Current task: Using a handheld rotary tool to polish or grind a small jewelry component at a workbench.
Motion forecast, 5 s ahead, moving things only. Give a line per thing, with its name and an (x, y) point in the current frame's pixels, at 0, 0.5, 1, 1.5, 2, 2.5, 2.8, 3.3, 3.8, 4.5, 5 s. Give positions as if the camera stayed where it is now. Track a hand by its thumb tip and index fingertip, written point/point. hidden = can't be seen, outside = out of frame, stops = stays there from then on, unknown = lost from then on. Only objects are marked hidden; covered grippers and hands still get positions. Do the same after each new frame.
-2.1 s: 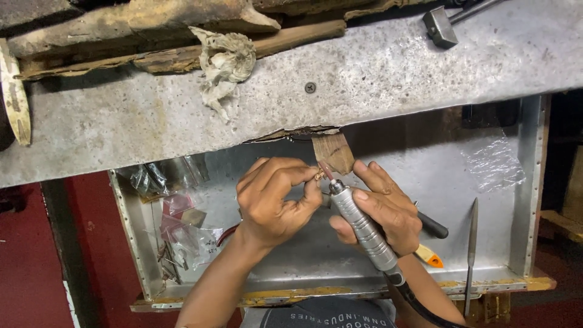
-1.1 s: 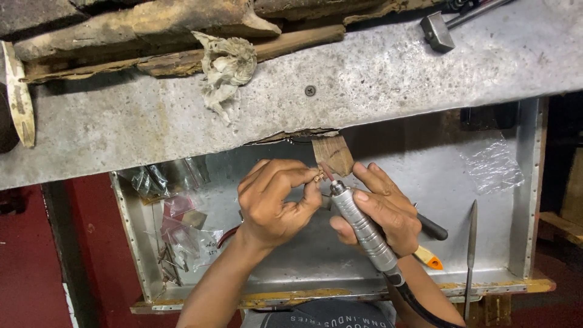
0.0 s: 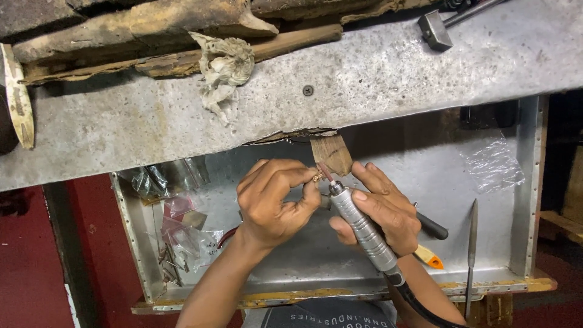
silver rotary tool handpiece: (363, 229) (382, 232) (400, 246) (414, 246) (397, 246) (382, 232) stops
small gold jewelry piece: (318, 177) (332, 191) (346, 211) (348, 220) (313, 190) (316, 173) stops
left hand: (312, 172)/(313, 178) (323, 186)/(323, 191) (331, 208)/(320, 226) (348, 230)/(340, 220) (308, 195)/(309, 183) (309, 177)/(316, 167) stops
right hand: (330, 222)/(352, 198) (341, 227)/(368, 208) (355, 214)/(377, 218) (359, 226)/(390, 221) (373, 248)/(379, 201) (365, 225)/(372, 198) (364, 221)/(370, 196) (361, 221)/(367, 194) (360, 224)/(367, 197) (368, 221)/(374, 195) (364, 220)/(370, 197)

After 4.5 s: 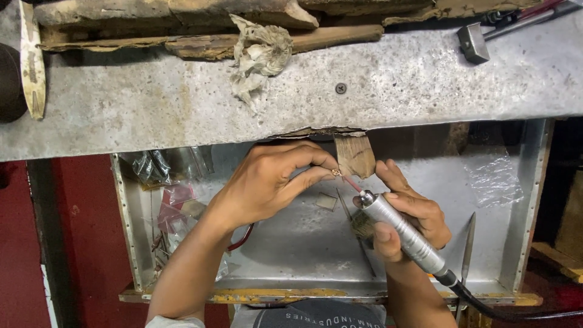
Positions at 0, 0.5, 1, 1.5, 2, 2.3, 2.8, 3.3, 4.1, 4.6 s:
silver rotary tool handpiece: (404, 234) (399, 234) (418, 232) (403, 232) (402, 232) (404, 234) (456, 173) (435, 158) stops
long flat metal file: (467, 258) (467, 258) (467, 258) (467, 258) (467, 258) (467, 258) (467, 258) (467, 258) (370, 224) (353, 206)
left hand: (328, 177)/(335, 163) (328, 177)/(335, 162) (331, 174)/(333, 167) (330, 174)/(333, 164) (328, 171)/(334, 165) (328, 170)/(334, 165) (339, 175)/(338, 164) (340, 174)/(334, 168) (340, 182)/(332, 172) (340, 184)/(332, 173)
right hand: (383, 224)/(389, 199) (378, 223)/(385, 200) (399, 222)/(401, 202) (378, 223)/(384, 197) (371, 223)/(381, 200) (375, 225)/(381, 203) (442, 166)/(434, 169) (382, 248)/(387, 247) (362, 240)/(377, 228) (351, 226)/(362, 210)

